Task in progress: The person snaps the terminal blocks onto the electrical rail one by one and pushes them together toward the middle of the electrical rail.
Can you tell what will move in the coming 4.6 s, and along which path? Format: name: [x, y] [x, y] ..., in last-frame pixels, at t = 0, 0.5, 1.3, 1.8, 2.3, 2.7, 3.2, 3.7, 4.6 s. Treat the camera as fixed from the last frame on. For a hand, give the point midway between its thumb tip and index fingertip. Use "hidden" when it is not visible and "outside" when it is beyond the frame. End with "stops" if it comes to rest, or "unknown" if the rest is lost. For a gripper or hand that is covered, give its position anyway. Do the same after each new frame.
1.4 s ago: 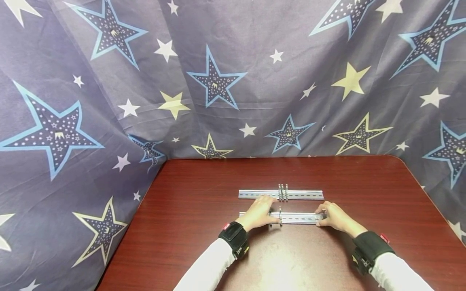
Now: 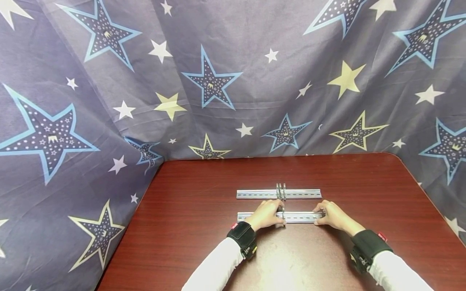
thin grey terminal block: [268, 217] [268, 217] [268, 217] [268, 217] [268, 216] [269, 215] [269, 216] [274, 216] [283, 216]
left hand: [276, 214] [278, 214] [276, 212] [268, 209] [263, 211] [261, 214] [261, 213] [265, 214] [276, 213]

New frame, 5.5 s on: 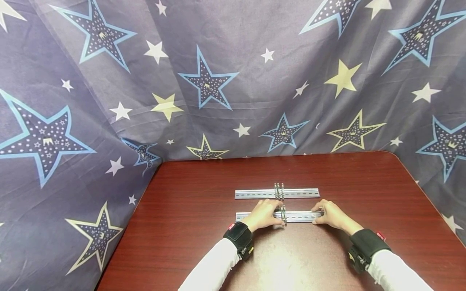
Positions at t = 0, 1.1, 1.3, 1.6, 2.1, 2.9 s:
thin grey terminal block: hidden [259, 216] [259, 216] [259, 216] [263, 216] [272, 216]
left hand: [275, 212] [256, 211] [254, 212] [252, 214] [255, 214] [264, 214]

